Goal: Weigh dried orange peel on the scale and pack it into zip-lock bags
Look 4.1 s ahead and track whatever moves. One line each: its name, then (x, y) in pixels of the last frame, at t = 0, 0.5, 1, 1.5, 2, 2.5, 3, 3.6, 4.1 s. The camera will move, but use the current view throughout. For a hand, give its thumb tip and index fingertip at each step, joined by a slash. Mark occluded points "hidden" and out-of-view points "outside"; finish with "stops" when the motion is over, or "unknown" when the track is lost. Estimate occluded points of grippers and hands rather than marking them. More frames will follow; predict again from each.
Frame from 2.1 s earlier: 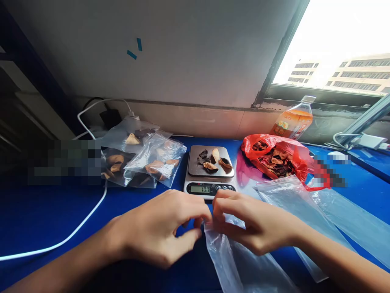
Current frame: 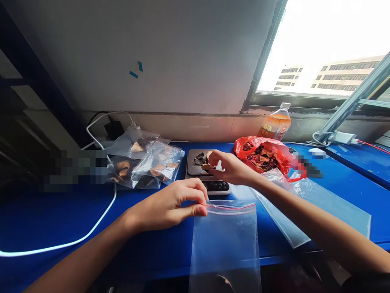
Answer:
clear zip-lock bag with red seal: (224, 251) (221, 253) (216, 250) (215, 259) (212, 263) (211, 260) (205, 252) (201, 223) (203, 242)
dark cup-shaped orange peel: (222, 282) (221, 288) (217, 287) hidden hidden hidden hidden (201, 261) (202, 276)
tan-edged orange peel piece: (207, 167) (219, 249) (218, 268) outside outside outside (218, 283) (215, 257) (218, 273)
pale oval orange peel: (209, 155) (209, 155) (218, 159) (218, 271) (215, 281) (215, 276) (213, 261) (209, 238) (213, 252)
bunch of dark orange peel scraps: (199, 159) (199, 159) (199, 159) (199, 159) (200, 158) (203, 156) (213, 177) (216, 226) (220, 240)
left hand: (209, 211)/(201, 220) (208, 198)/(197, 208) (205, 201)/(194, 211) (206, 205)/(195, 214) (205, 211)/(197, 222) (204, 208)/(197, 217) (199, 196)/(191, 205) (189, 174)/(194, 168) (193, 181)/(192, 174)
right hand: (209, 169)/(213, 167) (216, 175)/(211, 169) (222, 159)/(223, 161) (207, 157)/(204, 149) (202, 158)/(198, 158) (206, 155)/(204, 156) (216, 176)/(210, 176) (222, 184)/(217, 173) (198, 185)/(187, 166)

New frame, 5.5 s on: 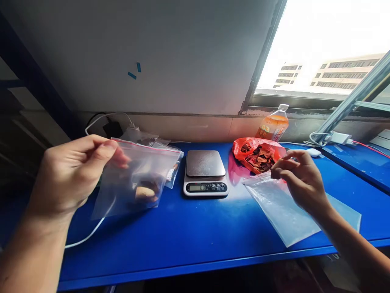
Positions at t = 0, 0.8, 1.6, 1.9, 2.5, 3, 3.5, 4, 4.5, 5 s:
clear zip-lock bag with red seal: (135, 177) (134, 145) stops
pale oval orange peel: (144, 194) hidden (139, 151) stops
large curled dark orange peel: hidden hidden hidden hidden hidden (258, 157) (255, 156) (211, 181) (197, 168) (210, 181)
left hand: (117, 141)/(123, 148) (147, 122)/(138, 119) (202, 169)/(203, 167) (193, 173)/(195, 171) (204, 183)/(207, 181) (206, 188)/(212, 187) (208, 190)/(215, 188) (211, 181)/(210, 176) (204, 166)/(193, 161) (206, 178)/(208, 178)
right hand: (275, 171)/(284, 161) (273, 161)/(267, 155) (254, 155)/(253, 158) (241, 159)/(244, 159) (258, 154)/(253, 153) (258, 150)/(255, 150) (261, 157)/(254, 152) (230, 188)/(229, 187) (238, 173)/(243, 183) (222, 187)/(220, 175)

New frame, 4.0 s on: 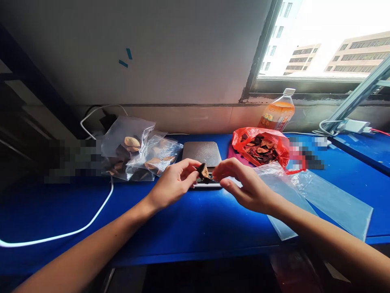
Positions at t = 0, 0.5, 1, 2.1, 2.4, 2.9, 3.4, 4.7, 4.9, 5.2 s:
large curled dark orange peel: (204, 173) (189, 159) (204, 173) (203, 172) (197, 168) (193, 152) (198, 153) stops
left hand: (203, 173)/(203, 167) (193, 156)/(184, 151) (196, 169)/(199, 169) (199, 175)/(204, 161) (190, 170)/(199, 168) (185, 153)/(193, 153) (181, 152)/(188, 147) (175, 174)/(178, 169) stops
right hand: (220, 179)/(220, 179) (231, 163)/(236, 174) (214, 179)/(213, 166) (213, 179)/(207, 173) (219, 171)/(215, 166) (220, 176)/(217, 175) (226, 184)/(219, 180) unknown

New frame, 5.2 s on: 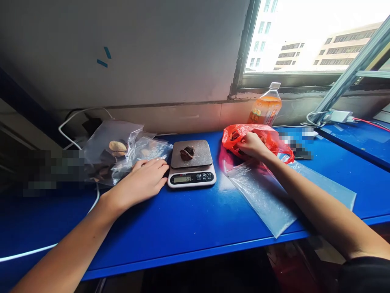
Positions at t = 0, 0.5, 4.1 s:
red plastic bag of peel: (251, 145) (251, 145) (244, 142)
right hand: (239, 145)/(237, 146) (251, 140)/(247, 140) (241, 127)/(242, 130)

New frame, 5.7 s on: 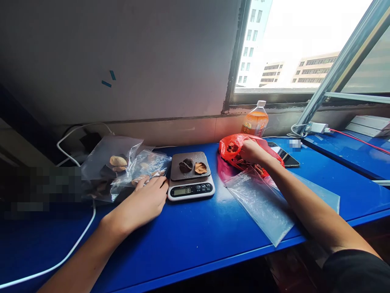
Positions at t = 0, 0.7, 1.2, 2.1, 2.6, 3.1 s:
small oval orange peel: hidden (222, 155) (199, 155) stops
left hand: (162, 192)/(170, 188) (163, 192)/(171, 187) (170, 199)/(174, 187) (171, 185)/(172, 177) (174, 184)/(180, 177) (175, 184)/(181, 178)
right hand: (241, 152)/(239, 155) (223, 158)/(219, 160) (201, 148)/(198, 147) (246, 157)/(238, 154) (242, 174)/(239, 176) (238, 167)/(234, 168)

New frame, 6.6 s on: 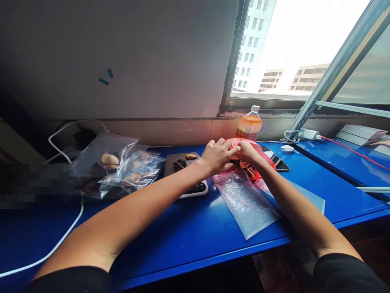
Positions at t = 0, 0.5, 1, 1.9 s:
left hand: (231, 162)/(236, 150) (217, 149)/(220, 146) (216, 145)/(215, 144) (156, 164)/(157, 165)

